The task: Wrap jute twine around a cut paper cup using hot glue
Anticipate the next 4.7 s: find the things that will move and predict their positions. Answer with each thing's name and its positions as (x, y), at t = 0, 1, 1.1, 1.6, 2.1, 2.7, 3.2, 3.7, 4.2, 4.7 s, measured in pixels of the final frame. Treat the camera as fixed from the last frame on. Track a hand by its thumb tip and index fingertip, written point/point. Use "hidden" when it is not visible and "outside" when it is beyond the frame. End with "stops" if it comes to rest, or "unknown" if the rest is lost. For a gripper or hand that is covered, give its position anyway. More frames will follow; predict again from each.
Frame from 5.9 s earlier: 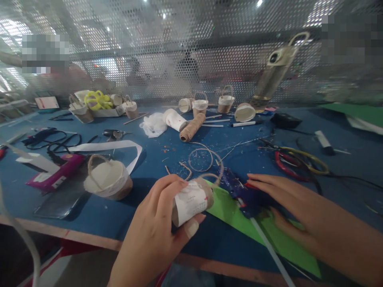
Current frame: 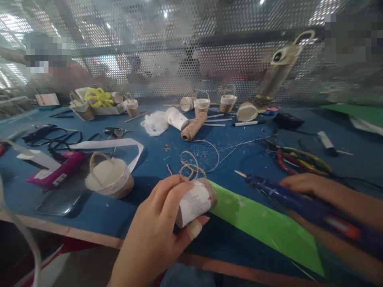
dark blue hot glue gun: (314, 212) (239, 165) stops
strand of jute twine: (195, 166) (208, 165) (210, 165) (213, 168) (214, 169) (217, 174) (215, 178) (211, 179) (208, 184) (209, 185)
right hand: (292, 205)/(281, 193) (212, 183)/(216, 188) (213, 181)/(219, 188) (220, 194)/(224, 201) (223, 196)/(226, 201) (222, 207)/(232, 212) (222, 212)/(236, 223) (222, 214)/(234, 227) (223, 215)/(227, 229) (222, 215)/(228, 229)

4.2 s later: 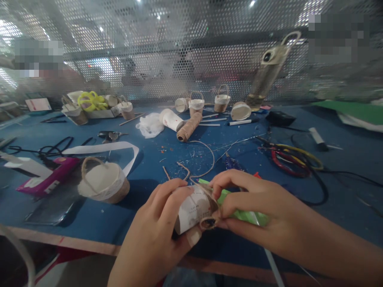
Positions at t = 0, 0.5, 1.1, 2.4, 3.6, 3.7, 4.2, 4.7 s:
strand of jute twine: (203, 185) (204, 186) (199, 179) (208, 186) (236, 157) (236, 156) (195, 170) (192, 170)
right hand: (220, 216)/(224, 230) (218, 215)/(224, 229) (219, 202)/(208, 210) (225, 201)/(233, 221) (253, 222)/(230, 230) (250, 216)/(229, 226) (228, 205)/(207, 207) (226, 207)/(210, 212)

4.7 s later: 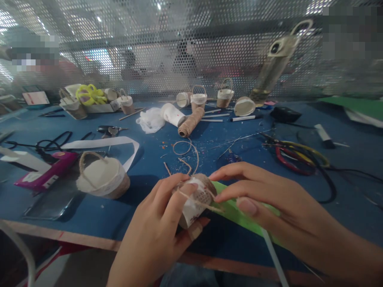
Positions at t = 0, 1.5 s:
right hand: (233, 205)/(215, 210) (273, 203)/(258, 177)

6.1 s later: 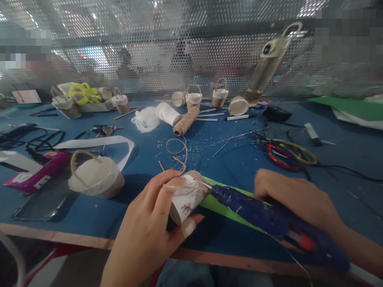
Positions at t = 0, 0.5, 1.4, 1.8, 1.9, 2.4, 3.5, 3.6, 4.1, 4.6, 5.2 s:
dark blue hot glue gun: (272, 221) (266, 221) (268, 230) (266, 227) (266, 227) (264, 224) (263, 225) stops
right hand: (260, 189)/(266, 208) (250, 200)/(254, 209) (256, 194)/(254, 210) (252, 197)/(251, 208) (255, 199)/(249, 207) (253, 203)/(248, 207) (254, 198)/(246, 206) (254, 195)/(246, 205) (250, 210)/(244, 206) (253, 206)/(243, 207) (249, 221)/(240, 208)

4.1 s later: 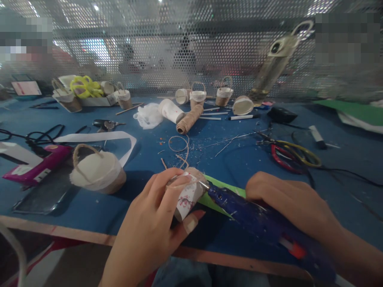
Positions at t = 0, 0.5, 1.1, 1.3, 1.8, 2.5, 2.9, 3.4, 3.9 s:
dark blue hot glue gun: (268, 226) (268, 227) (267, 228) (268, 228) (268, 227) (269, 227) (271, 229) (275, 231) (277, 232)
right hand: (256, 210)/(250, 207) (259, 207)/(249, 208) (255, 222)/(246, 209) (258, 210)/(247, 209) (265, 198)/(246, 206) (263, 200)/(245, 207) (264, 203)/(255, 212) (260, 201)/(263, 217) (264, 203)/(268, 215)

